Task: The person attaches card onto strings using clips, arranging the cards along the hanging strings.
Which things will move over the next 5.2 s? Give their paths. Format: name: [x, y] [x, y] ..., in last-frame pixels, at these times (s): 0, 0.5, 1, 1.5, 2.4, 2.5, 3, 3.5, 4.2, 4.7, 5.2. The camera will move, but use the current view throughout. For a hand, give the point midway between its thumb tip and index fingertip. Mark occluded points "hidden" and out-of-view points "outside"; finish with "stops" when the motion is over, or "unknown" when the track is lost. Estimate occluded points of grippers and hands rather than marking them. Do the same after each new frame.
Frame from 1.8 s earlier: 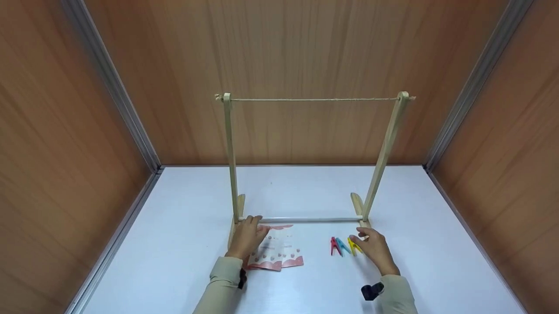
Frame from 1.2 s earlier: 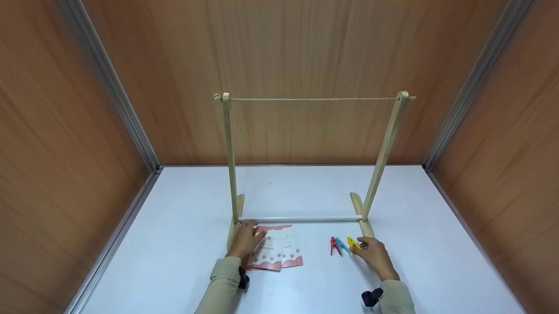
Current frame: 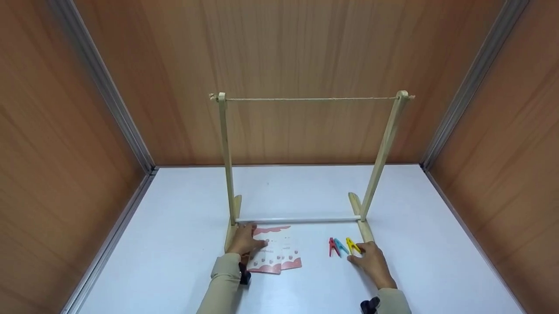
yellow clothespin: [352, 245] [352, 246] [352, 245] [352, 246] [352, 246] [352, 246] [354, 244] [355, 237] [357, 231] [358, 215] [358, 195]
white and pink card: [267, 252] [267, 252] [267, 252] [267, 252] [269, 253] [269, 253] [270, 252] [269, 247] [286, 235] [299, 217] [311, 201]
left hand: [257, 234] [257, 235] [258, 235] [258, 237] [258, 238] [258, 237] [257, 237] [259, 230] [271, 217] [285, 202] [295, 187]
right hand: [349, 252] [349, 251] [350, 251] [350, 251] [350, 251] [350, 251] [353, 248] [355, 238] [357, 226] [359, 211] [357, 190]

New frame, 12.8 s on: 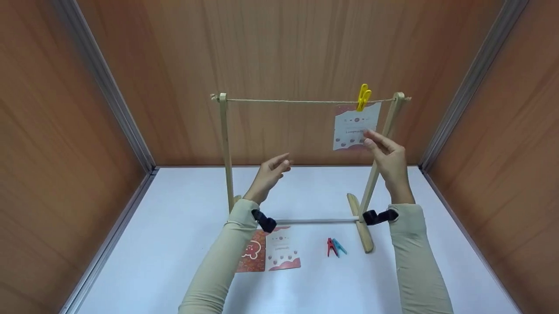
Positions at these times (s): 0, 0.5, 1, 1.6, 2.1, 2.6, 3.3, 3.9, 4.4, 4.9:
left hand: [285, 158] [277, 187] [273, 211] [268, 227] [266, 230] [268, 233] [269, 235] stops
right hand: [364, 135] [350, 169] [345, 198] [339, 223] [339, 238] [337, 248] [333, 251] [334, 251] [337, 249] [338, 245]

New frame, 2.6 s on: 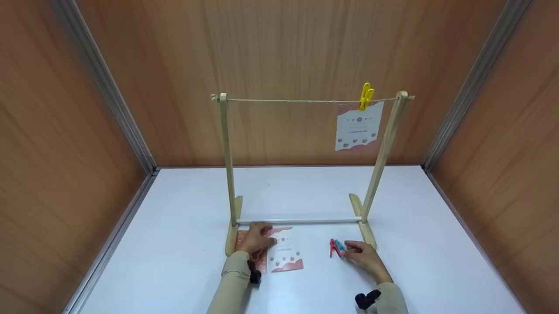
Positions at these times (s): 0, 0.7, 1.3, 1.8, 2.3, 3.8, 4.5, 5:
blue clothespin: [341, 247] [342, 247] [343, 247] [343, 246] [344, 243] [340, 237] [340, 229] [341, 213]
white and pink card: [285, 249] [285, 250] [285, 252] [286, 253] [286, 253] [287, 241] [290, 216] [296, 201]
left hand: [269, 234] [270, 236] [270, 239] [268, 239] [268, 240] [272, 222] [275, 201] [280, 185]
right hand: [339, 249] [336, 252] [337, 252] [340, 250] [341, 246] [342, 235] [341, 222] [340, 207]

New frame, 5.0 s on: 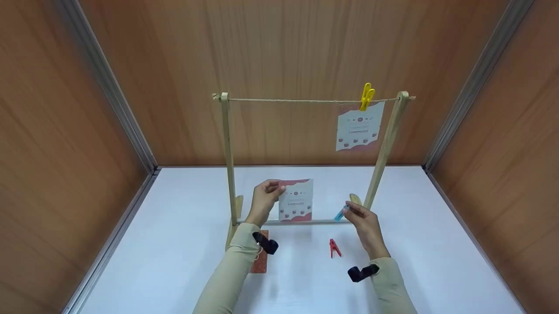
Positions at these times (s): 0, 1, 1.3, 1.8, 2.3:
blue clothespin: [341, 213] [334, 175] [332, 163] [330, 142] [331, 125]
white and pink card: [296, 201] [302, 176] [304, 168] [306, 157] [310, 147]
left hand: [280, 185] [286, 161] [287, 154] [289, 141] [292, 131]
right hand: [340, 207] [333, 169] [333, 157] [332, 137] [334, 119]

